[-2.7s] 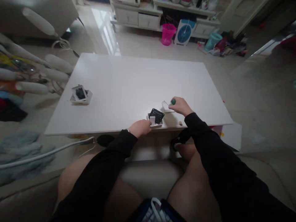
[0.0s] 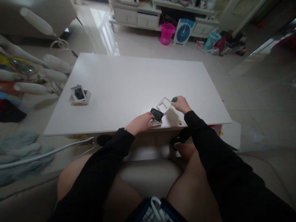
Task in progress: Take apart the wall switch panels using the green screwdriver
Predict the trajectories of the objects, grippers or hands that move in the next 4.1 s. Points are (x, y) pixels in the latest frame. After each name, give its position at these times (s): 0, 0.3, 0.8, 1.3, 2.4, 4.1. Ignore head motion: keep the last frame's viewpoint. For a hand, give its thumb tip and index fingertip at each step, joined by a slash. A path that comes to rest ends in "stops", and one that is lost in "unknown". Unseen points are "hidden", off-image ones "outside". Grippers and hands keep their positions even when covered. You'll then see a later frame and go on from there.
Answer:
green screwdriver: (175, 99) (177, 95) (168, 101) (164, 113) (162, 113) (165, 106)
white switch back box: (156, 123) (155, 123) (155, 123) (155, 123) (154, 123) (151, 120)
black switch module: (157, 114) (157, 114) (157, 114) (155, 113) (155, 113) (152, 112)
white switch frame: (164, 105) (164, 99) (157, 99) (156, 116) (155, 115) (152, 112)
left hand: (152, 123)/(155, 121) (149, 115)/(150, 115) (148, 115)/(147, 115) (148, 115)/(147, 114) (147, 120)/(147, 117) (146, 119)/(144, 116)
right hand: (173, 103)/(172, 103) (174, 98)/(171, 96) (165, 102)/(165, 103) (163, 117)/(162, 117) (159, 117)/(160, 116) (161, 108)/(162, 109)

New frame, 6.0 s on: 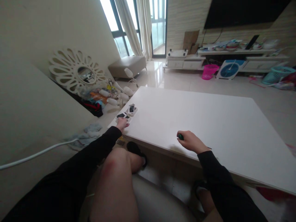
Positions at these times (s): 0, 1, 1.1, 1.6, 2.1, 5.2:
green screwdriver: (181, 137) (179, 142) (178, 143) (175, 142) (171, 147) (175, 148)
white switch back box: (132, 112) (132, 112) (132, 112) (132, 112) (132, 112) (143, 116)
black socket module with white face: (132, 109) (132, 109) (132, 109) (132, 109) (132, 109) (144, 112)
white switch frame: (131, 109) (131, 109) (131, 109) (131, 109) (131, 109) (143, 112)
right hand: (179, 139)/(178, 140) (188, 128)/(182, 136) (186, 128)/(179, 135) (180, 130)/(175, 140) (173, 125)/(176, 140) (168, 133)/(174, 136)

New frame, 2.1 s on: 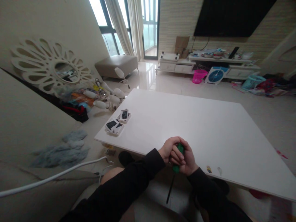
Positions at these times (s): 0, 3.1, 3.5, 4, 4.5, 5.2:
green screwdriver: (177, 164) (180, 165) (183, 159) (185, 145) (185, 144) (205, 137)
white switch back box: (125, 118) (138, 123) (157, 133) (172, 150) stops
black socket module with white face: (125, 114) (140, 118) (159, 128) (176, 145) (176, 146) (192, 136)
white switch frame: (124, 114) (140, 118) (159, 128) (176, 147) (176, 147) (193, 136)
left hand: (183, 140)/(181, 150) (152, 129)/(149, 126) (168, 145)/(164, 136) (182, 175)/(180, 161) (180, 185)/(181, 164) (180, 185)/(182, 164)
right hand: (178, 137)/(182, 155) (171, 146)/(177, 149) (176, 141)/(180, 142) (182, 148)/(183, 144) (183, 146)/(182, 145) (199, 138)/(199, 136)

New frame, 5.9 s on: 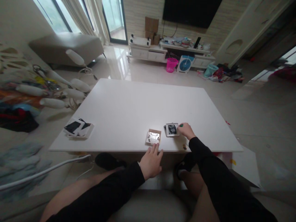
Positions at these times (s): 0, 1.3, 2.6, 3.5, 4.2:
green screwdriver: (181, 126) (184, 137) (179, 125) (185, 127) (188, 123)
white switch frame: (173, 129) (184, 130) hidden (182, 129) (184, 127)
right hand: (178, 129)/(177, 129) (165, 136)/(171, 128) (175, 126)/(175, 127) (184, 130)/(185, 129) (186, 127)/(188, 126)

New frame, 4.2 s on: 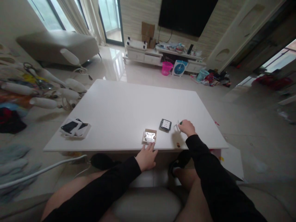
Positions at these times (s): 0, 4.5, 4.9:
green screwdriver: (181, 123) hidden (164, 137)
left hand: (155, 165)/(157, 151) (150, 123)/(149, 129) (147, 140)/(148, 140)

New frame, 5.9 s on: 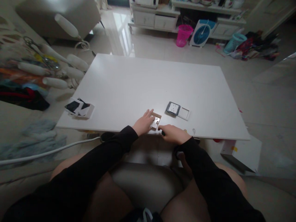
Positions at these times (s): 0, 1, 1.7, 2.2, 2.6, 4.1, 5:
green screwdriver: (163, 133) (165, 131) (165, 131) (165, 131) (165, 131) (165, 131) (162, 121)
white switch back box: (155, 121) (151, 111) (151, 108) (137, 114) (141, 121) (150, 120) (148, 120)
left hand: (149, 126)/(152, 123) (151, 108)/(154, 109) (150, 103)/(153, 105) (135, 122)/(139, 107) (139, 129)/(142, 117) (146, 126)/(153, 115) (142, 129)/(145, 117)
right hand: (164, 135)/(159, 132) (166, 134)/(160, 129) (165, 134)/(160, 129) (164, 134)/(160, 130) (163, 135)/(160, 130) (163, 135)/(160, 131) (162, 121)/(160, 119)

